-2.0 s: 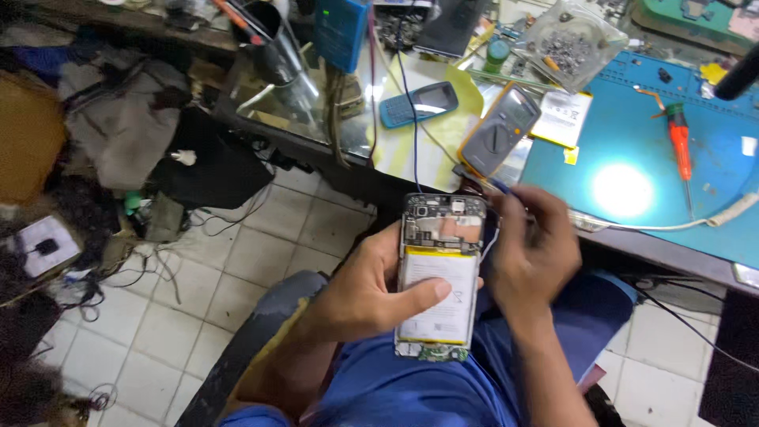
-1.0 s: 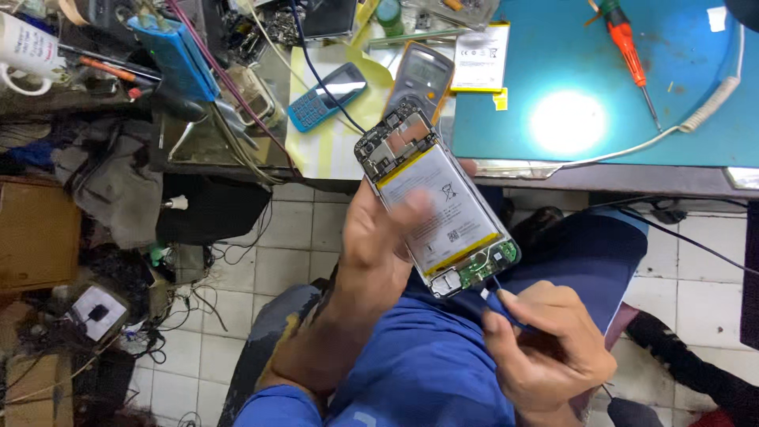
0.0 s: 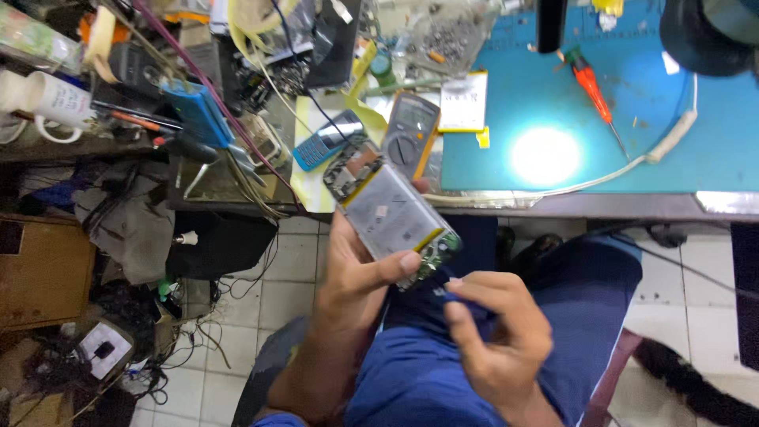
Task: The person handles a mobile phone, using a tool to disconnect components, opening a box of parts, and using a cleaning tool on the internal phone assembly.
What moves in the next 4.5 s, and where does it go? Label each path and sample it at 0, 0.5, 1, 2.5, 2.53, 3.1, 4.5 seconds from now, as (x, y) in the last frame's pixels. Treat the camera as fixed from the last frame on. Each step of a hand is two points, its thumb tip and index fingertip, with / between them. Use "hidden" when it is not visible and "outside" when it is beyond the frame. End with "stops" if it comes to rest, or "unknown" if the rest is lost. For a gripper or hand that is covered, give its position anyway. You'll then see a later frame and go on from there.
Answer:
opened smartphone with exposed battery: (390, 213) (344, 216) (441, 217) (445, 304) (447, 303) (488, 295) (440, 375)
dark blue charging cable: (453, 291) (387, 223) (330, 165) stops
white coiled USB cable: (671, 136) (671, 136) (671, 136) (671, 136) (671, 136) (630, 252) (531, 348)
left hand: (414, 261)/(380, 166) (359, 257)/(341, 189) (452, 259)/(442, 163) (456, 331)/(473, 287) (457, 329)/(473, 282) (496, 316)/(514, 266) (422, 405)/(454, 376)
right hand: (450, 303)/(453, 291) (375, 317)/(378, 313) (627, 291)/(627, 277) (699, 104)/(711, 96) (689, 97)/(710, 93) (680, 247)/(698, 249) (619, 216)/(600, 229)

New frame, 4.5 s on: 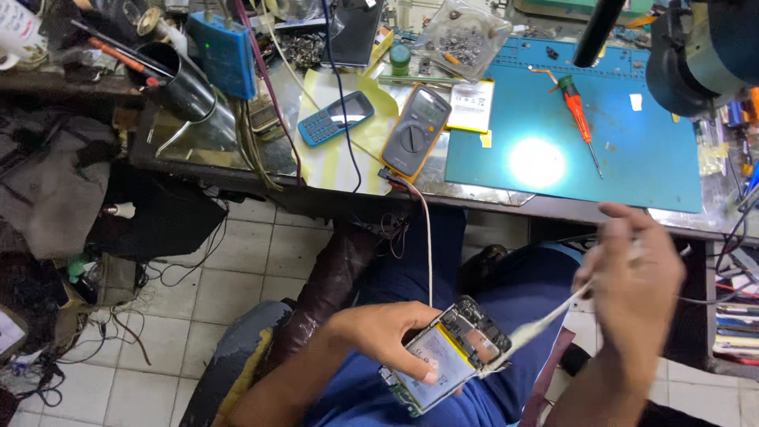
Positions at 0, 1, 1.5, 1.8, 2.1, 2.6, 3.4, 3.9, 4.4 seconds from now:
opened smartphone with exposed battery: (446, 356) (430, 341) (418, 348) (389, 350) (392, 341) (344, 242) (312, 208) (324, 214) (359, 229)
white coiled USB cable: (528, 332) (422, 259) (399, 279) (380, 274) (390, 256) (386, 255) (352, 210) (362, 211) (406, 251)
gray and orange multimeter: (415, 130) (386, 118) (265, 100) (263, 62) (252, 94) stops
left hand: (431, 384)/(456, 358) (411, 367)/(427, 345) (391, 372)/(404, 354) (365, 376)/(377, 354) (370, 368)/(379, 349) (355, 264)/(355, 245) (333, 230)/(337, 195) (329, 228)/(346, 191) (354, 245)/(387, 208)
right hand: (617, 218)/(598, 230) (367, 142)/(410, 91) (265, 121)/(289, 62) (272, 75)/(292, 39) (323, 83)/(338, 62) (368, 120)/(380, 123) (379, 46)/(343, 27) (440, 54)/outside (407, 208)/(413, 200)

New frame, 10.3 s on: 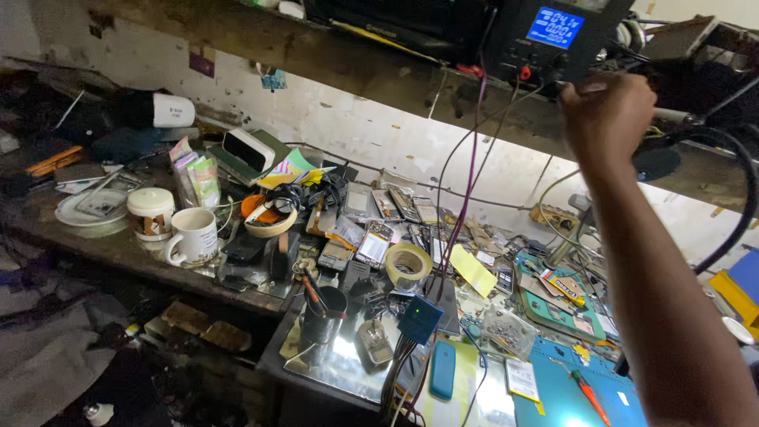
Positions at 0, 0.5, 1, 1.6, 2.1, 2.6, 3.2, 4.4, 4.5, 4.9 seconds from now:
white coiled USB cable: (551, 190) (552, 195) outside outside outside outside outside outside outside outside
right hand: (570, 88)/(571, 88) (569, 90)/(577, 85) (508, 405)/(497, 418) outside outside outside outside outside outside outside

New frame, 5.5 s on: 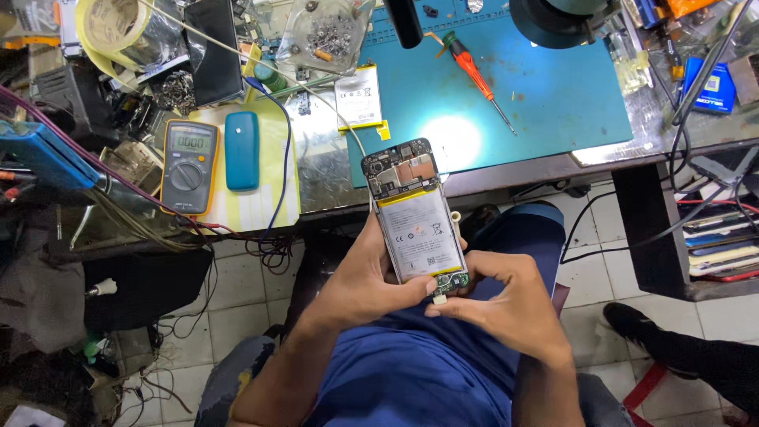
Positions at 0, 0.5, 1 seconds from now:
opened smartphone with exposed battery: (416, 219) (413, 222) (383, 209)
white coiled USB cable: (455, 221) (452, 228) (432, 201)
left hand: (439, 283)/(434, 207) (433, 286)/(428, 213) (422, 264)/(404, 192)
right hand: (425, 312)/(450, 301) (422, 313)/(432, 290) (426, 279)/(441, 242)

